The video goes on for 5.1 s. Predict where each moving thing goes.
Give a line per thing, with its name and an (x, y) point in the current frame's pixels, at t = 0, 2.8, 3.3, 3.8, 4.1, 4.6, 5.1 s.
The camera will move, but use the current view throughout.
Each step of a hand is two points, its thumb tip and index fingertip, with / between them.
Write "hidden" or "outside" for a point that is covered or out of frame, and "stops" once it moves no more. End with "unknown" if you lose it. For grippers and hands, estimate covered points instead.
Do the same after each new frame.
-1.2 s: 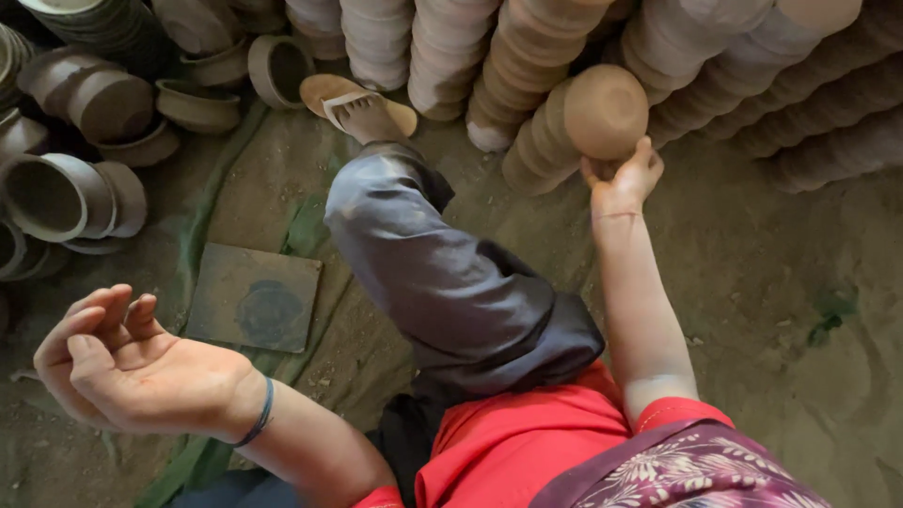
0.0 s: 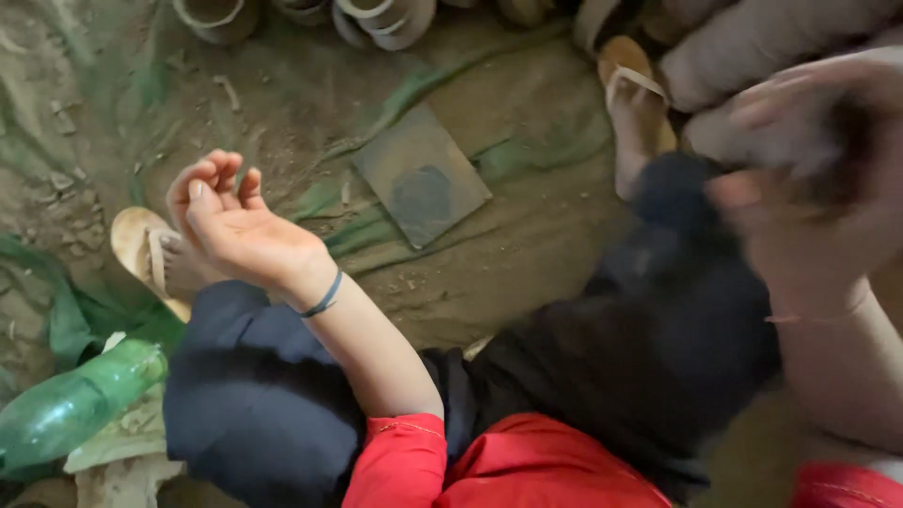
clay pot with pale rim: hidden (475, 125) (522, 96) stops
pinkish clay pot: hidden (464, 89) (464, 89) (425, 102) (445, 84) (538, 165) (513, 194)
left hand: (202, 188)/(209, 172) (459, 212)/(451, 198) (513, 219)/(507, 216) (385, 86)/(402, 93) (372, 87)/(397, 75) (414, 177)/(461, 144) (453, 258)/(471, 227)

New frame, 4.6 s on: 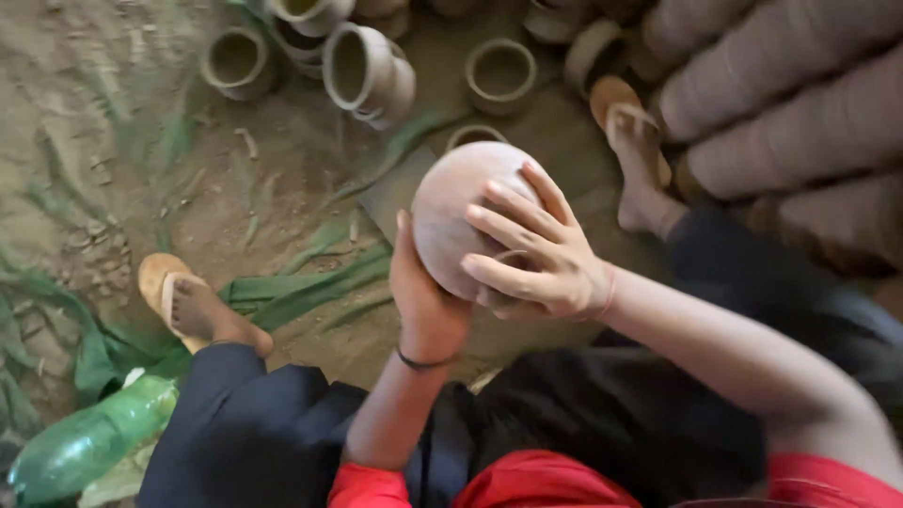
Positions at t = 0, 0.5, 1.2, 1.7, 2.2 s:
pinkish clay pot: (477, 216) (431, 246) (459, 253) (484, 284) (496, 283)
dark metal ring scraper: hidden (516, 286) (556, 231) (575, 280) (582, 264)
left hand: (395, 216)/(441, 186) (424, 291)/(446, 262) (396, 278)/(441, 205) (503, 346)/(507, 230) (562, 335)/(562, 257)
right hand: (485, 295)/(478, 261) (512, 306)/(514, 246) (567, 268)/(534, 178) (595, 313)/(554, 245) (586, 284)/(519, 228)

